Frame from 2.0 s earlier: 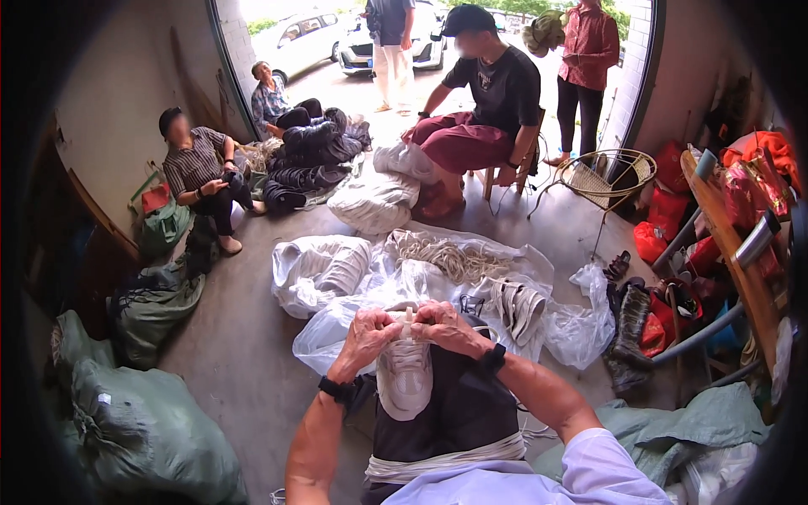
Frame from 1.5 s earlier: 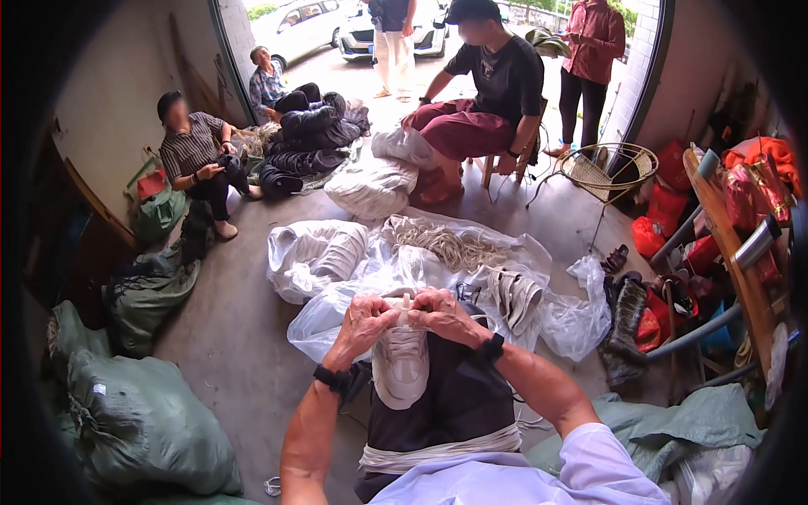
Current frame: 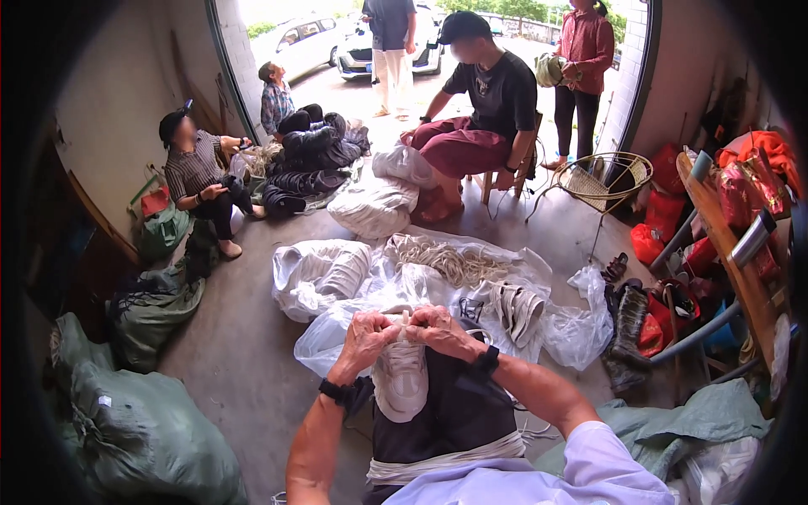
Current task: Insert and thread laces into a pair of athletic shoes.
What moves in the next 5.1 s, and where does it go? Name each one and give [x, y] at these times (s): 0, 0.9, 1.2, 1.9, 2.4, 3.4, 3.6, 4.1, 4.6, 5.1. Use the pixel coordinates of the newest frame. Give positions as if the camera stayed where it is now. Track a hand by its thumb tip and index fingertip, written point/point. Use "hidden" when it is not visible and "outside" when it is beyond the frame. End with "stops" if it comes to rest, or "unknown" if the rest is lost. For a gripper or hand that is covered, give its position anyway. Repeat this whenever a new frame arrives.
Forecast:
white shoelace: [401, 351] [398, 351] [396, 351] [414, 339] [416, 338] [406, 342] [405, 338] [395, 341] [398, 339] [403, 336]
left hand: [397, 330]/[391, 332] [387, 312]/[392, 313] [386, 315]/[391, 316] [390, 315]/[394, 317] [390, 315]/[393, 318] [385, 314]/[387, 313] [354, 306]/[355, 301] [178, 317]/[179, 313] [181, 306]/[183, 304] [212, 326]/[217, 324]
right hand: [407, 332]/[412, 333] [393, 337]/[394, 335] [401, 336]/[396, 331] [539, 272]/[541, 272] [557, 269]/[559, 270] [429, 349]/[435, 344] [438, 349]/[443, 346] [428, 335]/[427, 322] [485, 319]/[476, 318] [608, 271]/[593, 258]

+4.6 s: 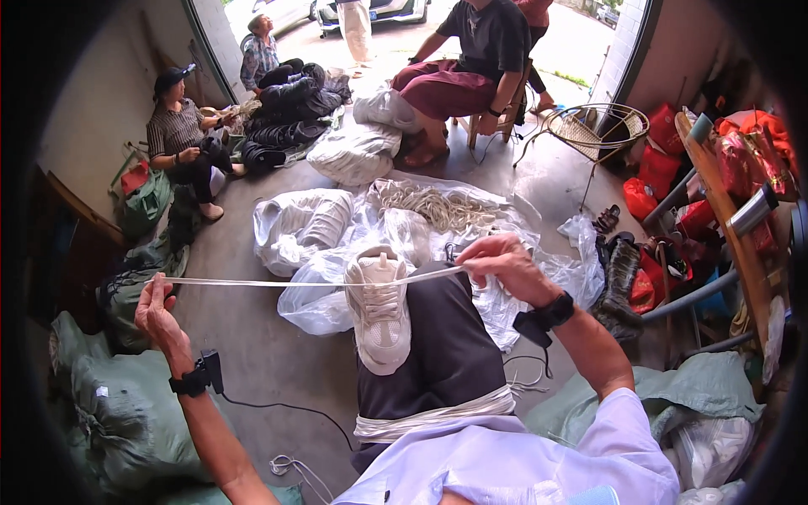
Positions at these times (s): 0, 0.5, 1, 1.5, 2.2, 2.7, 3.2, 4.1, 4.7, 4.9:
left hand: [156, 276]/[158, 273] [191, 292]/[196, 289] [190, 302]/[196, 292] [244, 292]/[248, 285] [334, 281]/[339, 286] [353, 286]/[354, 294] [360, 281]/[357, 283] [372, 268]/[371, 277] [364, 252]/[368, 259] [362, 251]/[367, 257]
right hand: [470, 263]/[460, 262] [603, 219]/[586, 203] [589, 217]/[580, 216] [429, 268]/[428, 264] [407, 282]/[406, 282] [407, 282]/[410, 281] [411, 276]/[406, 265] [398, 276]/[402, 274] [372, 264]/[373, 259] [374, 280]/[373, 275]

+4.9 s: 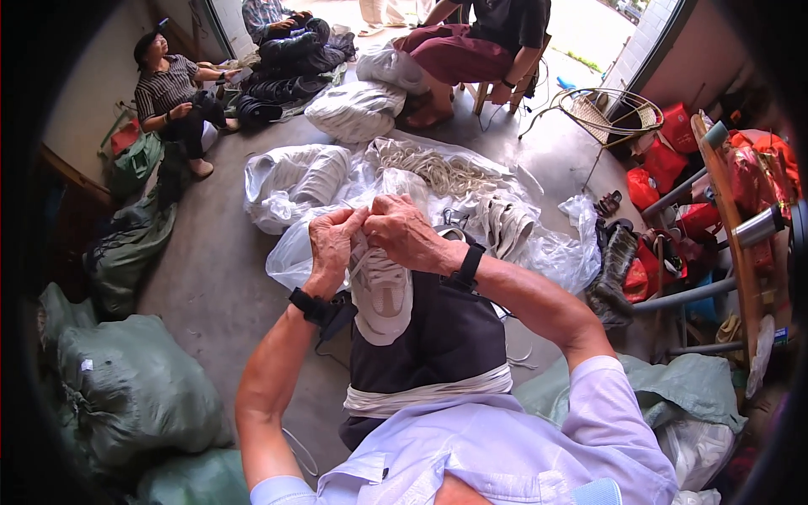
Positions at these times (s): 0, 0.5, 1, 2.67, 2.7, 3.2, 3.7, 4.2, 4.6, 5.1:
white shoelace: [381, 264] [392, 250] [392, 247] [379, 248] [380, 246] [377, 244] [378, 245] [379, 247] [377, 247] [378, 261]
left hand: [363, 210]/[367, 216] [364, 211]/[367, 218] [362, 219]/[366, 216] [235, 239]/[242, 233] [237, 238]/[244, 232] [263, 226]/[272, 221] [300, 220]/[311, 220] [325, 227]/[334, 232] [338, 231]/[341, 235] [352, 247]/[353, 255]
right hand: [374, 241]/[373, 236] [467, 196]/[468, 192] [493, 194]/[492, 196] [440, 205]/[433, 209] [438, 209]/[432, 213] [415, 235]/[417, 233] [419, 244]/[418, 244] [418, 245]/[419, 244] [409, 241]/[413, 237] [390, 247]/[377, 241]

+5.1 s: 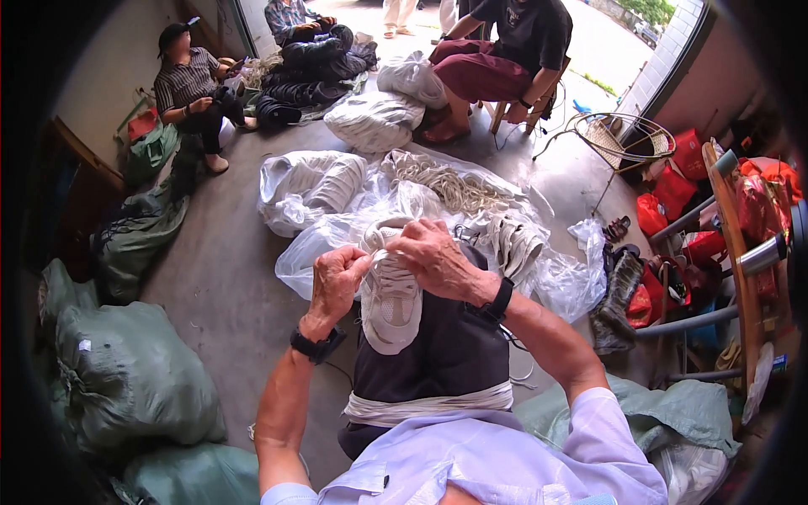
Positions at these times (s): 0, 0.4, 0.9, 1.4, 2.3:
white shoelace: [391, 273] [392, 272] [393, 274] [394, 259] [411, 263]
left hand: [367, 257]/[367, 265] [369, 253]/[367, 262] [370, 248]/[366, 250] [358, 243]/[360, 243] [405, 264]/[407, 249]
right hand: [405, 260]/[392, 253] [404, 247]/[393, 242] [385, 247]/[383, 241] [430, 224]/[421, 218] [424, 254]/[417, 245]

